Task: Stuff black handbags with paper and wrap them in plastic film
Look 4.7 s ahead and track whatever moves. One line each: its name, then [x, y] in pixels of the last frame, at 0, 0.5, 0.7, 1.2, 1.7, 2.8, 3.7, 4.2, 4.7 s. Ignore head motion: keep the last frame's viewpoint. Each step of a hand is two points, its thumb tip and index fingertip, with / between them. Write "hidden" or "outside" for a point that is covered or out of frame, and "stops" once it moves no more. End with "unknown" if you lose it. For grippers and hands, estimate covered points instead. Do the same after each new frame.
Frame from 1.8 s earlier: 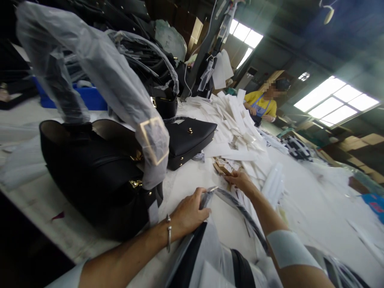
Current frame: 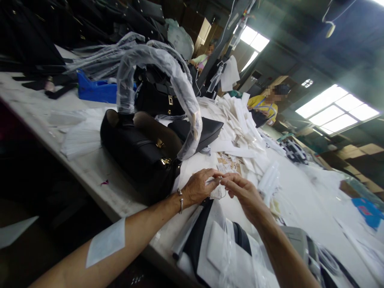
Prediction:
brown and white hang tag set: [217, 185] [218, 176] [226, 180] [234, 199] [236, 209] [228, 215] [225, 203] [219, 198] [214, 192]
left hand: [221, 181]/[224, 178] [209, 169]/[211, 173] [213, 176]/[215, 179] [204, 186]/[210, 182] [208, 186]/[210, 187] [206, 190]/[208, 192] [213, 184]/[213, 189] [213, 184]/[212, 186] [213, 183]/[212, 185]
right hand: [222, 179]/[224, 187] [245, 180]/[239, 180] [259, 180]/[254, 183] [254, 178]/[251, 181] [248, 183]/[252, 196] [208, 196]/[205, 196] [225, 190]/[217, 188] [219, 196]/[214, 191] [224, 186]/[218, 198]

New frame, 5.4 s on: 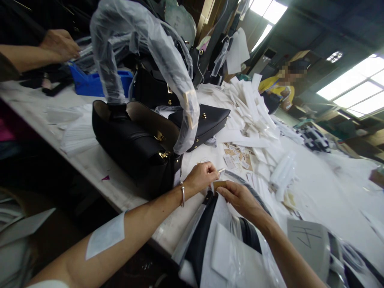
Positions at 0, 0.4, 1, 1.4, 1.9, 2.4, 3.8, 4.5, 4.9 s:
black handbag wrapped in white foam: [231, 246] [231, 246] [231, 246] [231, 246] [231, 246] [231, 246] [231, 246] [230, 233] [227, 233]
brown and white hang tag set: [220, 186] [218, 183] [218, 183] [218, 181] [218, 180] [218, 178] [227, 167] hidden hidden
left hand: [217, 175]/[216, 177] [218, 171]/[216, 176] [221, 176]/[220, 179] [218, 175]/[218, 179] [223, 186]/[225, 190] [216, 176]/[215, 178] [223, 186]/[226, 186] [215, 165]/[222, 164] [216, 165]/[223, 166]
right hand: [217, 189]/[214, 193] [219, 182]/[220, 190] [216, 182]/[218, 189] [216, 183]/[215, 188] [221, 189]/[217, 188] [219, 177]/[219, 180] [232, 175]/[231, 179] [215, 167]/[212, 167] [205, 163]/[202, 168]

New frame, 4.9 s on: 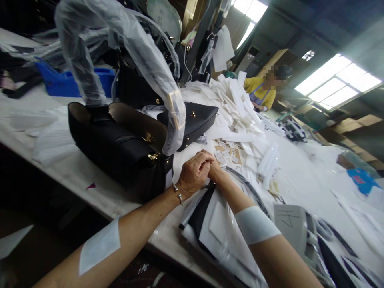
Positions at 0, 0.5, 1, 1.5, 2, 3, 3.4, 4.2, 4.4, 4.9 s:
black handbag wrapped in white foam: [221, 226] [238, 238] [238, 241] [251, 257] [254, 285] [251, 269] [249, 257] [258, 252] [257, 245] [253, 243]
left hand: [207, 162]/[214, 163] [226, 190]/[229, 179] [221, 207]/[223, 186] [226, 222]/[207, 190] outside/[219, 250] [225, 249]/[202, 199] [218, 230]/[214, 199] [259, 253]/[267, 242] [265, 282]/[270, 250] [255, 282]/[276, 239]
right hand: [198, 161]/[195, 166] [254, 205]/[249, 193] [265, 253]/[262, 231] outside outside/[257, 271] [265, 274]/[251, 248] [259, 272]/[243, 249] [243, 268]/[230, 254] [232, 263]/[227, 248] outside

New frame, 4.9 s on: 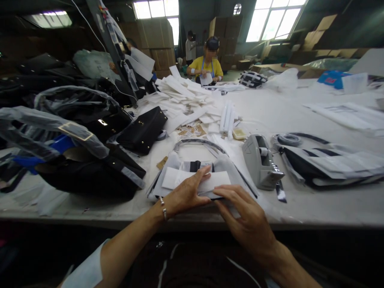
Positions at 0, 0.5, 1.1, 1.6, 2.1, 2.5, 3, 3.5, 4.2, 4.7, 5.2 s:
black handbag wrapped in white foam: [197, 179] [193, 178] [194, 180] [194, 180] [195, 179] [196, 170] [195, 170] [195, 164] [196, 171] stops
translucent white wrapping strip: hidden hidden [256, 198] [257, 202] [258, 206] [244, 214] [234, 212] [224, 224] [210, 232] stops
left hand: [210, 201]/[212, 168] [206, 200]/[213, 173] [209, 201]/[222, 200] [213, 206]/[223, 201] [214, 205]/[224, 199] [211, 192]/[220, 187] [210, 191]/[219, 183] [208, 172]/[216, 160] [213, 196]/[220, 189] [211, 189]/[214, 175] [211, 192]/[218, 186]
right hand: [219, 203]/[211, 194] [215, 187]/[210, 191] [272, 191]/[269, 186] [264, 207]/[266, 210] [258, 206]/[270, 217] [242, 218]/[255, 233] [236, 206]/[242, 220] [222, 226]/[230, 241] [229, 223]/[232, 236] [219, 185]/[210, 184] [231, 219]/[215, 211]

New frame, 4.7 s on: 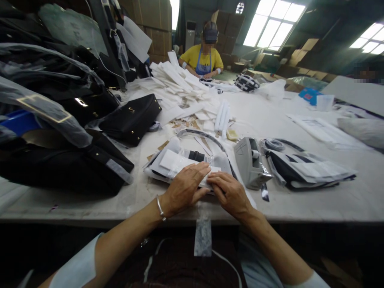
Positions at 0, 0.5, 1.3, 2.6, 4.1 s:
translucent white wrapping strip: [203, 232] [203, 232] [210, 185] [207, 164] [211, 162]
left hand: [208, 189]/[211, 175] [206, 192]/[213, 186] [204, 194]/[210, 181] stops
right hand: [214, 185]/[206, 183] [223, 218]/[210, 211] [218, 186]/[206, 183] [206, 169]/[211, 173] [210, 169]/[206, 164]

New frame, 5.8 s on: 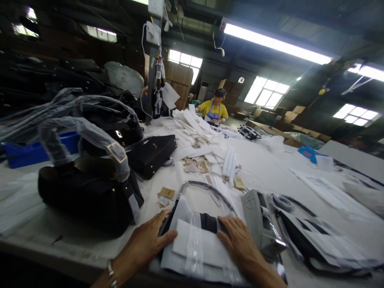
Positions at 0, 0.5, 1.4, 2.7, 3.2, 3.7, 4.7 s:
black handbag wrapped in white foam: [201, 242] [199, 239] [198, 243] [200, 251] stops
coiled strap in plastic film: [168, 162] [168, 162] [186, 180] [206, 192] [198, 187] [179, 185] [170, 194]
narrow translucent wrapping strip: hidden hidden hidden [213, 191] [213, 191] [207, 185] [195, 198]
left hand: [174, 230]/[172, 212] [175, 188]/[175, 179] [185, 176]/[184, 171] [191, 186]/[193, 183] [189, 189]/[190, 185] [186, 189]/[193, 182] [184, 189]/[187, 187]
right hand: [220, 232]/[216, 220] [218, 233]/[216, 219] [219, 232]/[218, 219] [220, 231]/[217, 219] [221, 220]/[216, 214] [212, 197]/[210, 198] [202, 208]/[203, 203]

